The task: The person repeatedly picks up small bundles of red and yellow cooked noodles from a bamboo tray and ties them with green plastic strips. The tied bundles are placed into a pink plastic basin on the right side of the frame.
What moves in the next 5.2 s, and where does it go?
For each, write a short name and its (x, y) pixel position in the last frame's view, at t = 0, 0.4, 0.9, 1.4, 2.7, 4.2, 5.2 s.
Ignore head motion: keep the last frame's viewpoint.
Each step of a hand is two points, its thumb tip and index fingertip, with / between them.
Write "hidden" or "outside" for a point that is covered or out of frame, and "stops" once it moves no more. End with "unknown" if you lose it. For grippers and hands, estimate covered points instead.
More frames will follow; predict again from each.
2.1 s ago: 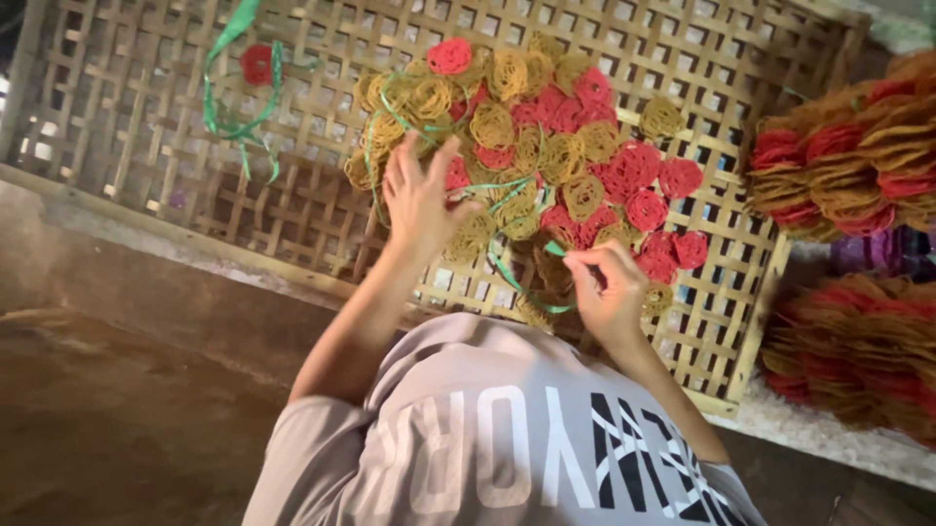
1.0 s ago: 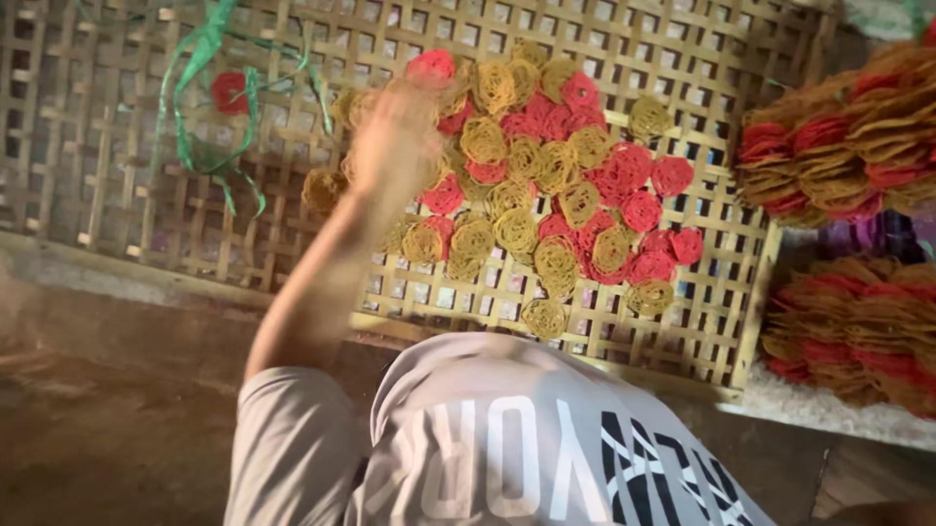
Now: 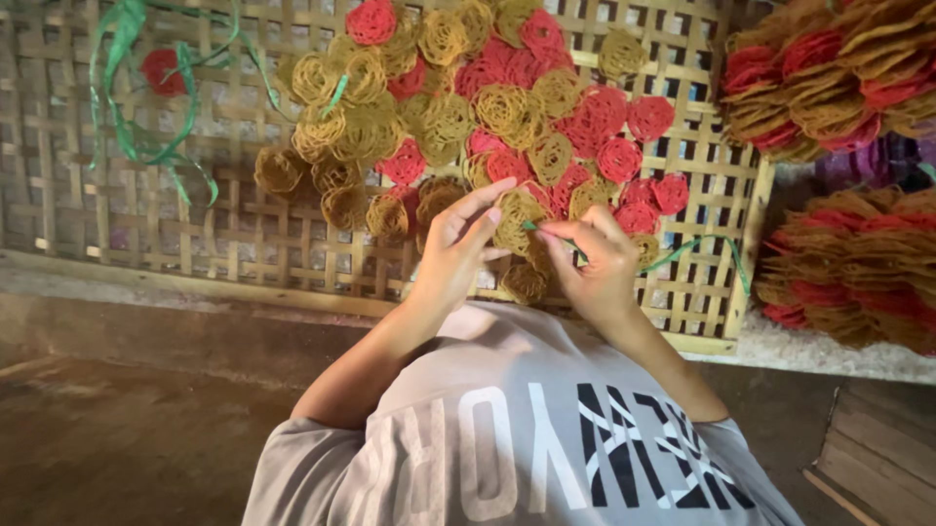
green plastic threading strip: (658, 262) (656, 264) (657, 262) (662, 259) (677, 249) (693, 236) (688, 240)
yellow noodle disc: (518, 219) (516, 218) (523, 216) (532, 238) hidden hidden hidden
yellow noodle disc: (550, 156) (550, 156) (550, 156) (550, 156) (558, 164) (618, 246) hidden
left hand: (498, 212)/(510, 183) (500, 217)/(512, 184) (507, 224)/(520, 186) (531, 229)/(535, 212) (536, 162)/(537, 166) (596, 207)/(604, 204) (497, 117)/(501, 98)
right hand: (546, 236)/(550, 227) (538, 238)/(543, 231) (534, 233)/(546, 234) (542, 244)/(552, 231) (585, 203)/(587, 203) (628, 253)/(618, 240) (596, 204)/(598, 201)

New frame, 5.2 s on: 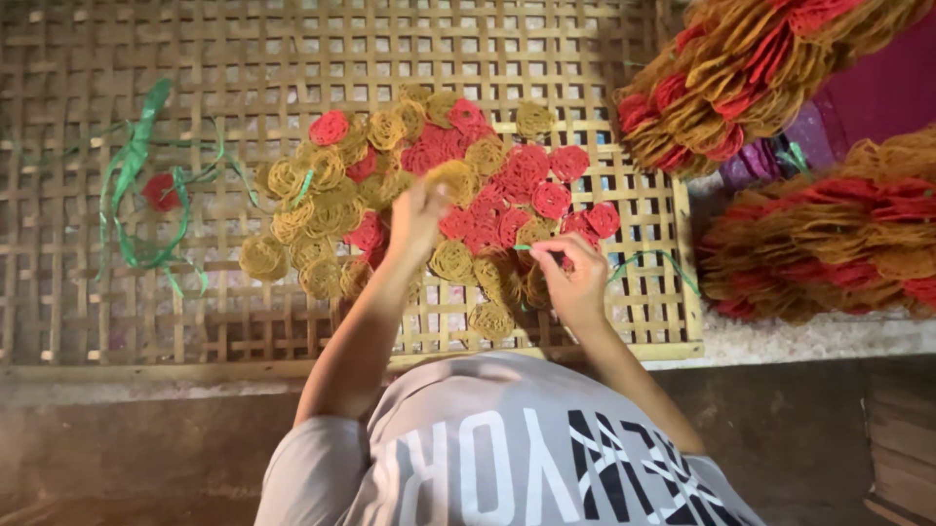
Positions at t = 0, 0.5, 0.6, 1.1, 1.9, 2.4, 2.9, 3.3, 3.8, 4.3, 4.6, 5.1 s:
yellow noodle disc: (449, 184) (496, 244) (496, 242) (503, 254) hidden hidden hidden hidden hidden hidden hidden hidden
yellow noodle disc: hidden hidden hidden hidden (484, 253) (498, 247) (516, 247) (535, 268) hidden hidden hidden hidden
left hand: (442, 194)/(445, 178) (482, 242)/(498, 238) (482, 241)/(496, 235) (486, 245)/(502, 235) (494, 253)/(495, 245) (486, 247)/(498, 233) (492, 258)/(513, 235) (520, 253)/(529, 243) (516, 270)/(531, 240) (465, 249)/(477, 240) (477, 259)/(485, 249) (479, 259)/(484, 249)
right hand: (536, 250)/(537, 247) (519, 256)/(520, 246) (518, 261)/(517, 251) (514, 266)/(515, 256) (531, 265)/(531, 256) (522, 256)/(523, 249) (518, 257)/(523, 252) (553, 266)/(547, 255) (543, 259)/(544, 257) (517, 262)/(518, 256) stops

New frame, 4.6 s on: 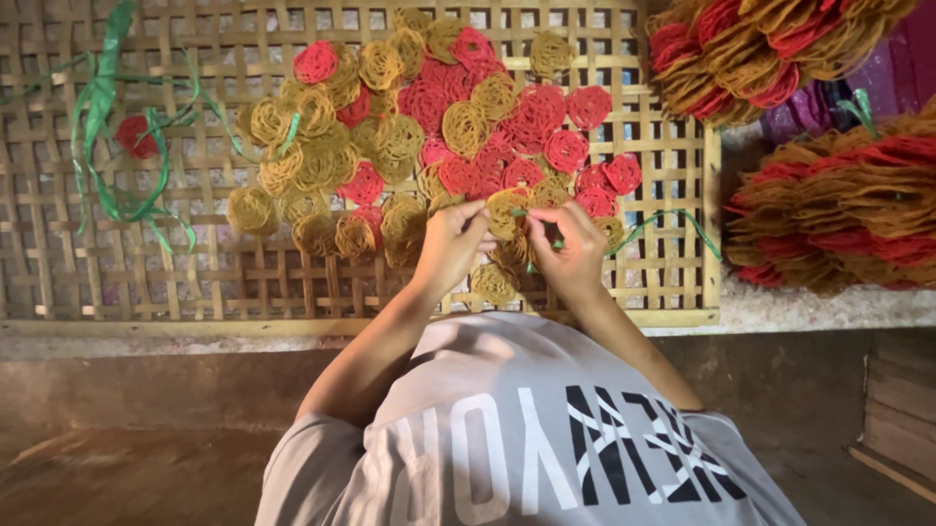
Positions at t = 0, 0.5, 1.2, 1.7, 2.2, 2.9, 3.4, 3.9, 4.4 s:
yellow noodle disc: (507, 212) (509, 213) (512, 215) (510, 220) (527, 211) (523, 212) (544, 238) hidden hidden
left hand: (485, 214)/(494, 203) (488, 214)/(493, 203) (498, 216)/(502, 202) (495, 221)/(506, 212) (513, 236)/(518, 206) (504, 228)/(513, 200) (516, 220)/(519, 214) (542, 226)/(549, 220) (496, 267)/(495, 220)
right hand: (532, 218)/(535, 213) (529, 222)/(534, 217) (527, 224)/(531, 218) (543, 223)/(544, 220) (530, 227)/(532, 226) (525, 229)/(525, 219) (543, 228)/(539, 214) (572, 254)/(563, 223) (561, 227)/(560, 227)

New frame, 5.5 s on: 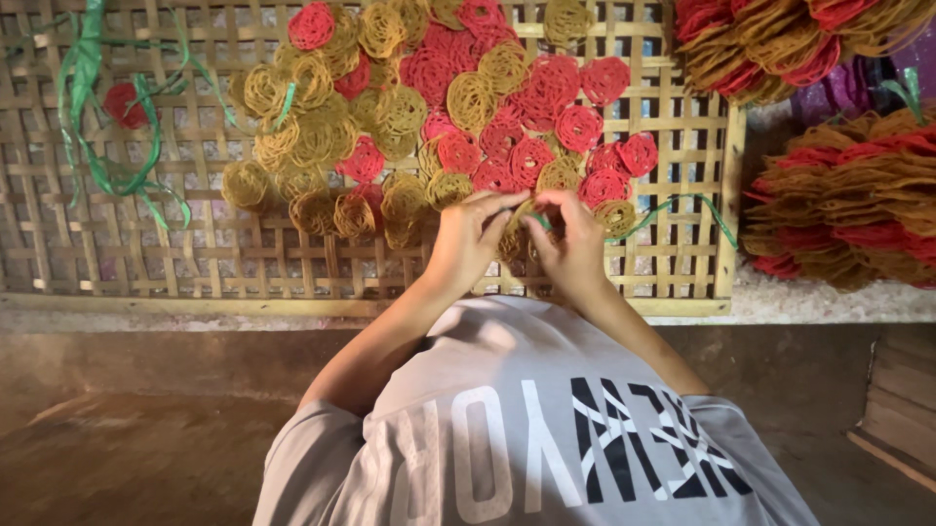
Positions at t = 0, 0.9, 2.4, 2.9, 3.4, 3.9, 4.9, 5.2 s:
yellow noodle disc: (449, 190) hidden (509, 221) (518, 230) (531, 230) (531, 235) (552, 232) hidden
left hand: (506, 214)/(523, 192) (478, 196)/(472, 163) (503, 219)/(506, 193) (504, 219)/(510, 208) (518, 225)/(523, 221) (522, 228)/(530, 215) (510, 210)/(522, 211) (562, 221)/(571, 221)
right hand: (526, 222)/(535, 203) (559, 225)/(559, 225) (517, 224)/(519, 213) (526, 220)/(533, 218) (537, 234)/(541, 230) (545, 235)/(546, 231) (578, 235)/(575, 228) (583, 239)/(588, 215)

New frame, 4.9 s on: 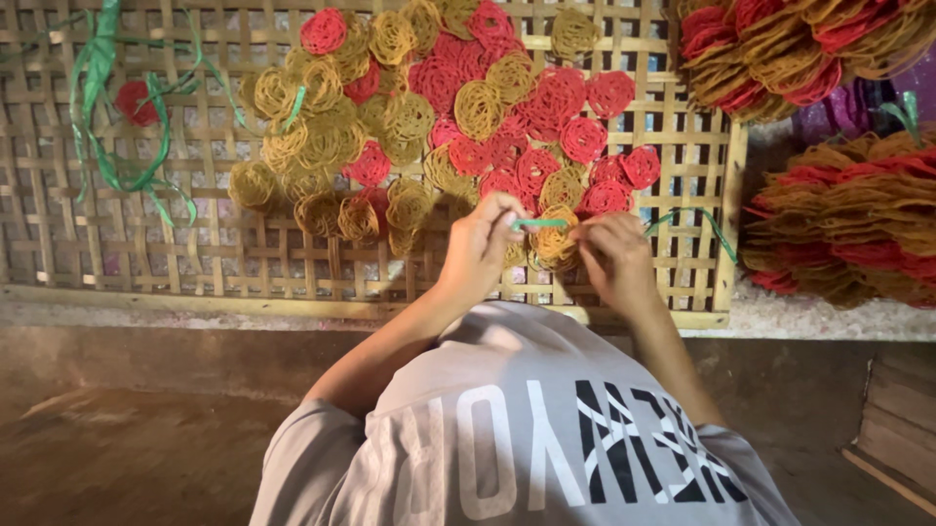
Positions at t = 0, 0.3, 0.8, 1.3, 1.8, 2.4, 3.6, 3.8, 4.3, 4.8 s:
red noodle disc: (560, 92) (560, 92) (557, 97) (569, 252) (563, 247) (512, 200) (519, 213) (521, 217) (530, 218) (551, 226)
left hand: (513, 214)/(525, 215) (564, 226)/(573, 226) (569, 156)/(598, 128) (562, 256)/(576, 260) (551, 252)/(567, 249) (496, 201)/(515, 181) (500, 215)/(516, 203) (505, 218)/(517, 206) (507, 231)/(520, 210) (515, 220)/(532, 207)
right hand: (579, 241)/(577, 234) (585, 244)/(590, 221) (627, 226)/(598, 209) (598, 214)/(589, 191) (570, 230)/(561, 222) (598, 199)/(586, 196) (549, 224)/(548, 216) (541, 225)/(541, 218) (537, 229)/(535, 222) (570, 232)/(568, 224)

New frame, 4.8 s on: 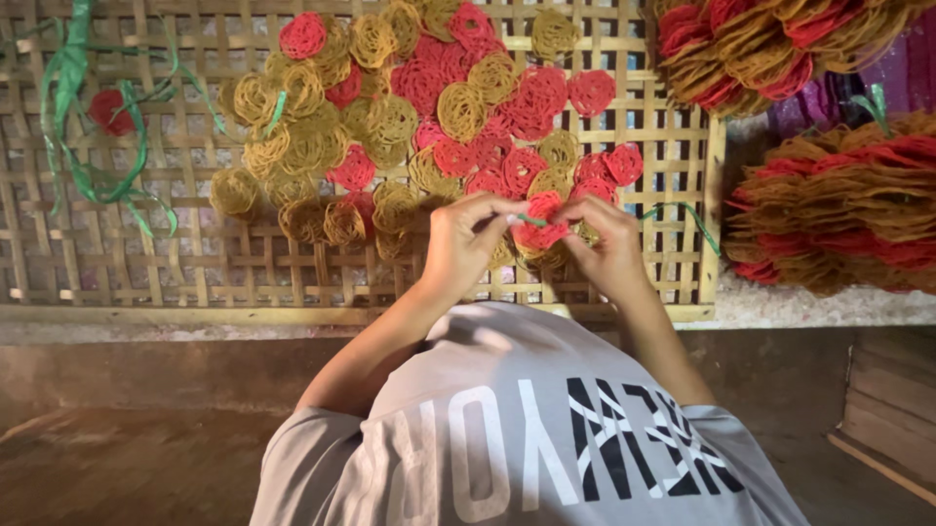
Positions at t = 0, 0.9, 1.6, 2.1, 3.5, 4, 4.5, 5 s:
red noodle disc: (490, 184) (520, 169) (508, 190) (518, 194) (528, 226) (532, 234) stops
left hand: (507, 217)/(523, 204) (496, 197)/(501, 152) (492, 196)/(508, 177) (501, 204)/(514, 188) (505, 202)/(504, 195) (522, 216)/(531, 188) (521, 208)/(524, 198) (533, 212)/(533, 208)
right hand: (561, 228)/(559, 220) (573, 213)/(568, 203) (538, 208)/(536, 198) (525, 214)/(526, 200) (550, 235)/(551, 225) (546, 215)/(546, 208) (541, 214)/(542, 210) (536, 219)/(534, 197)

